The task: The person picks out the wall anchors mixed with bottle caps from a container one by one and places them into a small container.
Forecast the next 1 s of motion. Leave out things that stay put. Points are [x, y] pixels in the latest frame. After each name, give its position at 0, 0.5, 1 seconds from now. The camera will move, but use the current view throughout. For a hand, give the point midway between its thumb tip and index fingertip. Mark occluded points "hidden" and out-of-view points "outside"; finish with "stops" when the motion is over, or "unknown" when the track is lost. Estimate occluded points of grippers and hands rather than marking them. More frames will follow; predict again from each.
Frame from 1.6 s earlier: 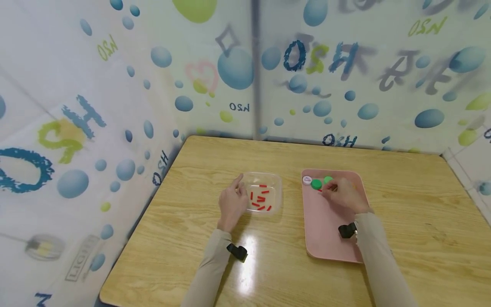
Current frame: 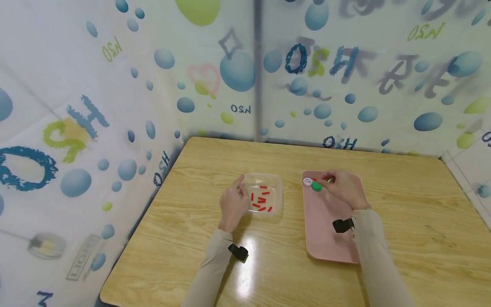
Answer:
small red wall anchor: [315, 179] [301, 176] [282, 177]
right hand: [315, 183] [301, 179] [282, 180]

